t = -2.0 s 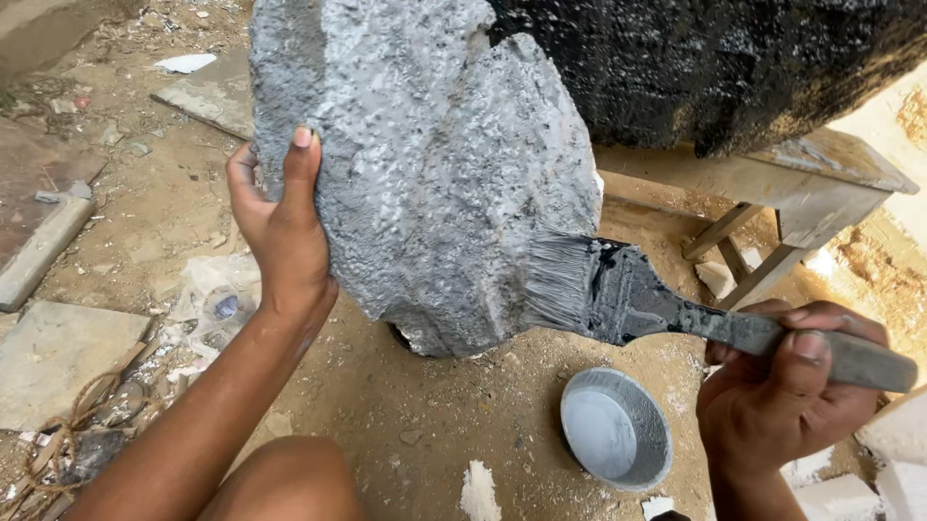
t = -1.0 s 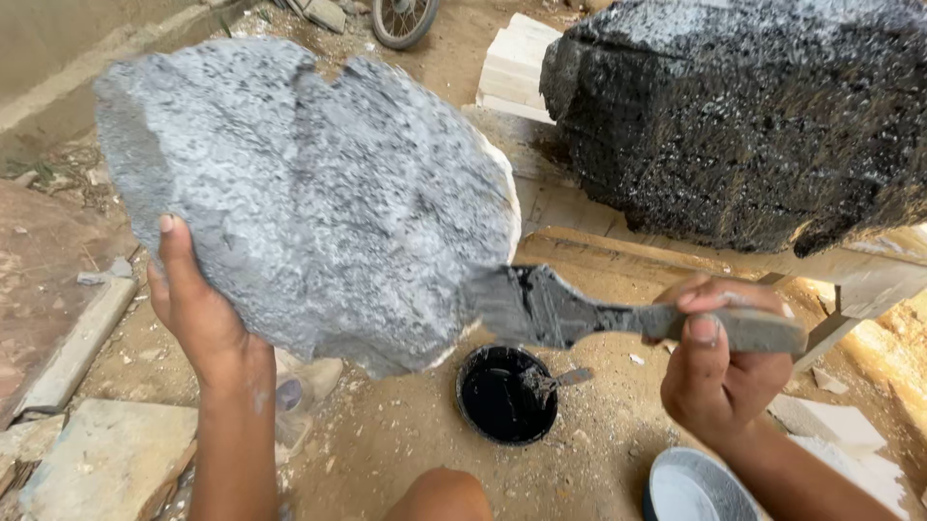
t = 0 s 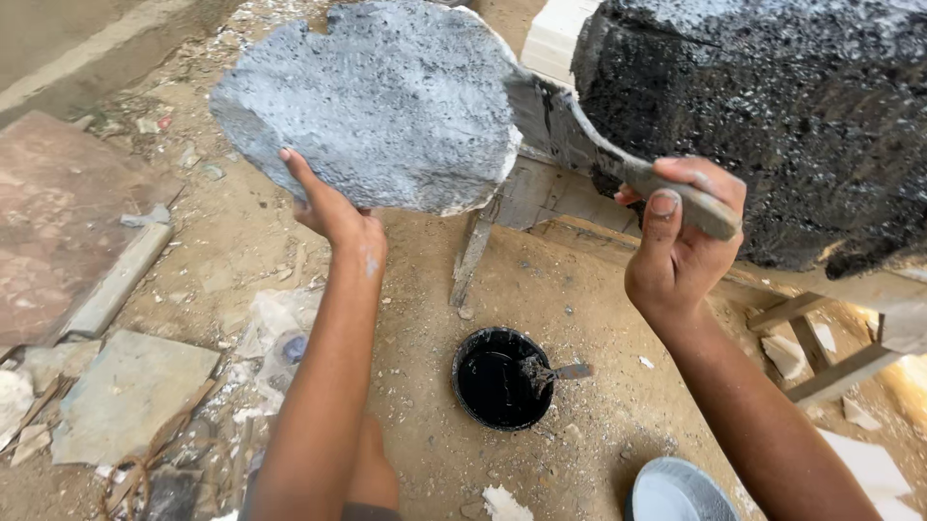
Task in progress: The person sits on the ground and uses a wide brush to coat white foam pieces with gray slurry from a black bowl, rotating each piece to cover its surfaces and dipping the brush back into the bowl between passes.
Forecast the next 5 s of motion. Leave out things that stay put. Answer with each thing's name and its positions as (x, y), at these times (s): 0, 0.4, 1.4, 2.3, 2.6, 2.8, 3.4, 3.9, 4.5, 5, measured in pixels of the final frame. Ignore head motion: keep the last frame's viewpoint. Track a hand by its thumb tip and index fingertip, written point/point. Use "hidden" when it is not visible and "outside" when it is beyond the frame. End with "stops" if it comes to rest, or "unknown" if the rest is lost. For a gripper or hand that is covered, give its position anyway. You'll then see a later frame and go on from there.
gray-coated foam rock piece: (374, 110) (388, 127) (415, 126) (425, 116) (427, 113) (426, 110) (432, 112) (429, 116) (425, 115) (434, 110)
wide paintbrush: (611, 164) (573, 180) (582, 184) (529, 183) (520, 196) (524, 198) (558, 172) (570, 179) (586, 171) (561, 192)
left hand: (290, 151)/(301, 199) (326, 188)/(352, 176) (387, 193)/(389, 185) (413, 187)/(397, 180) (416, 183)/(405, 176) (414, 180)/(399, 171) (410, 183)/(408, 183) (401, 182)/(405, 181) (405, 182)/(396, 179) (406, 187)/(396, 176)
right hand: (663, 202)/(673, 170) (622, 216)/(627, 188) (617, 190)/(609, 183) (578, 169)/(567, 172) (566, 189)/(551, 188) (574, 196)/(562, 191) (596, 168)/(591, 164) (598, 180)/(598, 173) (627, 171)/(619, 164) (599, 196)/(600, 189)

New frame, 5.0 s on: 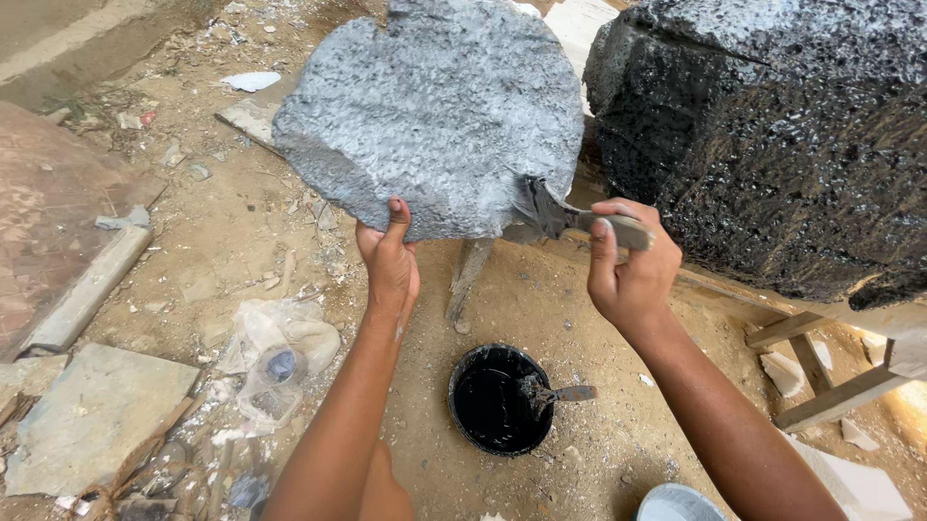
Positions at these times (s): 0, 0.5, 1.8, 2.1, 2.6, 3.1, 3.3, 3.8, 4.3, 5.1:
gray-coated foam rock piece: (432, 119) (419, 122) (421, 229) (420, 233) (416, 234) (432, 244) (431, 244) (441, 244) (446, 240) (412, 217)
wide paintbrush: (571, 217) (590, 231) (565, 291) (589, 303) (613, 313) (616, 330) (618, 337) (632, 357) (645, 388) (657, 367)
left hand: (399, 201)/(388, 187) (382, 199)/(377, 192) (330, 161)/(311, 143) (330, 161)/(307, 149) (328, 166)/(321, 152) (343, 171)/(346, 161) (341, 171)/(345, 161) (342, 169)/(352, 162) (339, 166)/(337, 162) (286, 155)/(306, 140)
right hand: (613, 224)/(613, 215) (622, 244)/(628, 236) (598, 310)/(594, 306) (639, 314)/(617, 306) (664, 315)/(640, 321) (685, 344)/(655, 353) (673, 336)/(640, 344) (696, 364)/(674, 391) (714, 386)/(681, 383) (734, 371)/(724, 400)

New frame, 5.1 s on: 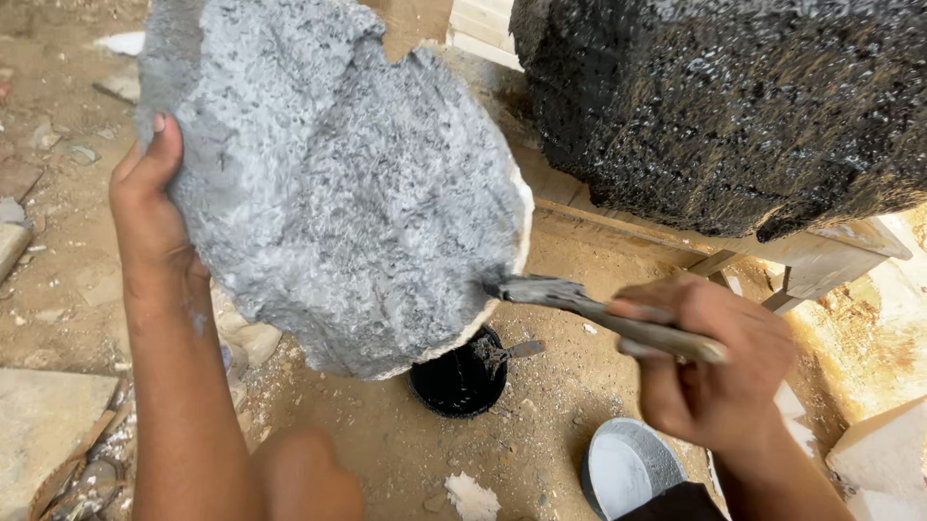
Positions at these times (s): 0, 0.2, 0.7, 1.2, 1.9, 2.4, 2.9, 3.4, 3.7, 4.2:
gray-coated foam rock piece: (333, 181) (321, 184) (334, 179) (337, 176) (335, 190) (340, 199) (343, 199) (346, 195) (360, 190) (384, 198)
wide paintbrush: (591, 308) (629, 299) (636, 262) (631, 281) (665, 283) (654, 299) (649, 297) (659, 278) (683, 277) (698, 288)
left hand: (167, 112)/(195, 97) (141, 117)/(179, 104) (159, 124)/(191, 101) (164, 124)/(199, 108) (157, 136)/(194, 126) (169, 141)/(210, 133) (174, 141)/(211, 136) (178, 151)/(216, 129) (200, 169)/(221, 125) (234, 175)/(238, 118)
right hand: (660, 303)/(653, 332) (707, 301)/(694, 303) (726, 274)/(721, 260) (695, 299)/(706, 279) (772, 297)/(786, 279) (735, 325)/(774, 321) (712, 319)/(747, 303) (739, 293)/(753, 281) (759, 300)/(783, 283) (781, 349)/(836, 332)

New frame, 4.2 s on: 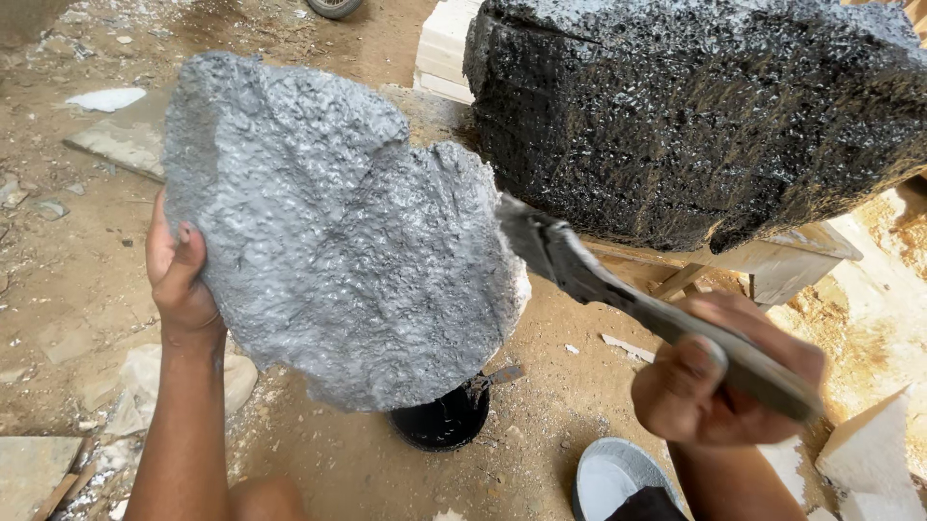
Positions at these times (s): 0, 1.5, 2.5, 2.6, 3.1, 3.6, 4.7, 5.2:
gray-coated foam rock piece: (342, 236) (356, 227) (354, 235) (355, 236) (355, 235) (349, 248) (319, 205) (310, 197)
wide paintbrush: (630, 301) (659, 317) (486, 371) (482, 372) (485, 375) (470, 375) (599, 165) (617, 259)
left hand: (188, 224)/(194, 170) (185, 183)/(201, 161) (186, 176)/(199, 158) (186, 176)/(199, 158) (189, 176)/(199, 156) (182, 183)/(195, 161) (128, 177)/(141, 155) (135, 170)/(122, 149)
right hand: (707, 351)/(749, 331) (637, 350)/(668, 333) (521, 419)/(512, 387) (521, 420)/(508, 394) (515, 416)/(513, 392) (500, 423)/(487, 397) (635, 283)/(662, 233) (635, 322)/(647, 289)

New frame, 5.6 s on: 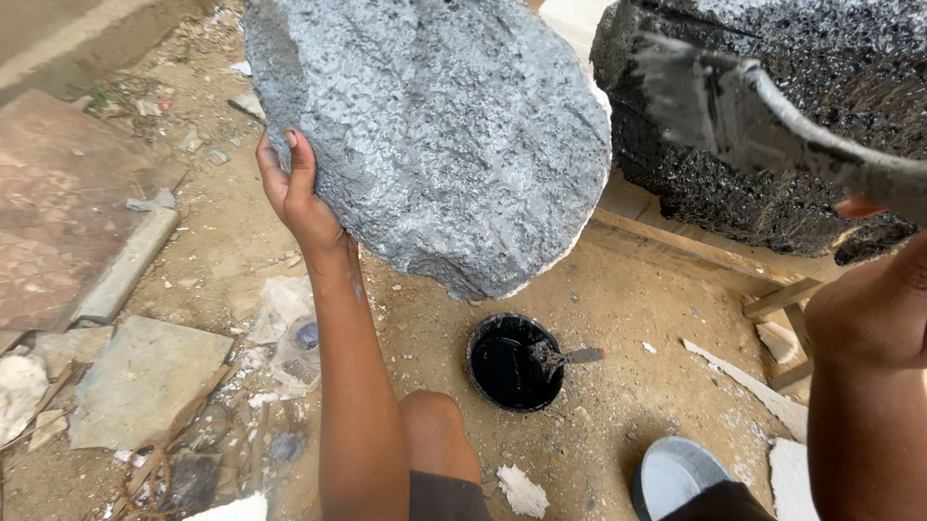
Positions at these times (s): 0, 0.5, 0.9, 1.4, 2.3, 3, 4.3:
gray-coated foam rock piece: (435, 133) (265, 57) (215, 128) (386, 162) (382, 262) (380, 366) (276, 240)
wide paintbrush: (818, 159) (582, 210) (432, 287) (474, 311) (487, 361) hidden (539, 261)
left hand: (290, 135)/(284, 112) (78, 106)/(48, 76) outside (252, 195)/(234, 166) (269, 81)/(241, 52) (431, 230)/(412, 219) (128, 175)/(135, 149)
right hand: (824, 210)/(832, 194) (585, 170)/(577, 156) (448, 194)/(425, 220) (524, 229)/(467, 227) (537, 254)/(475, 242) (510, 292)/(445, 275) (539, 218)/(524, 209)

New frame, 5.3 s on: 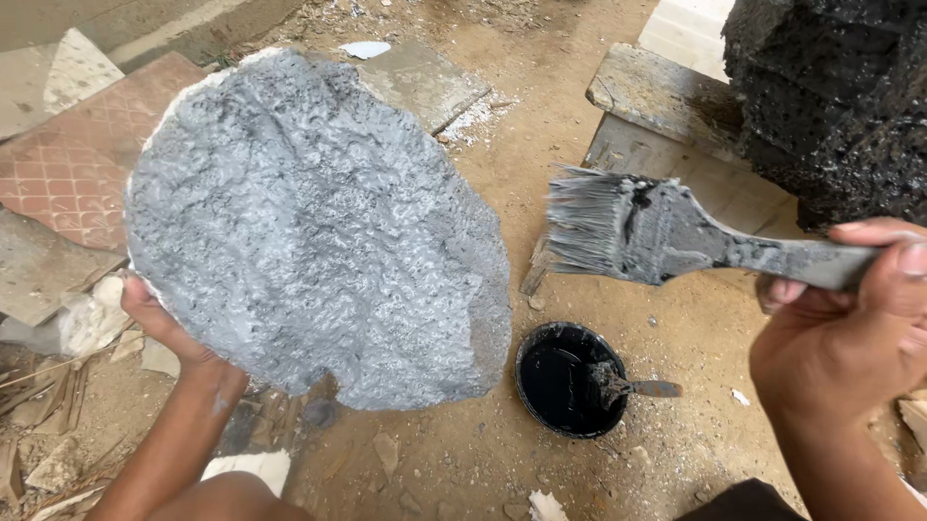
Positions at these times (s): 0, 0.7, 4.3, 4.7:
gray-coated foam rock piece: (316, 234) (346, 242) hidden (348, 230)
wide paintbrush: (731, 250) (661, 295) outside (693, 268)
left hand: (125, 282)/(190, 225) (163, 285)/(213, 232) unknown
right hand: (909, 260)/(838, 273) (706, 285)/(678, 275) outside (788, 274)/(749, 266)

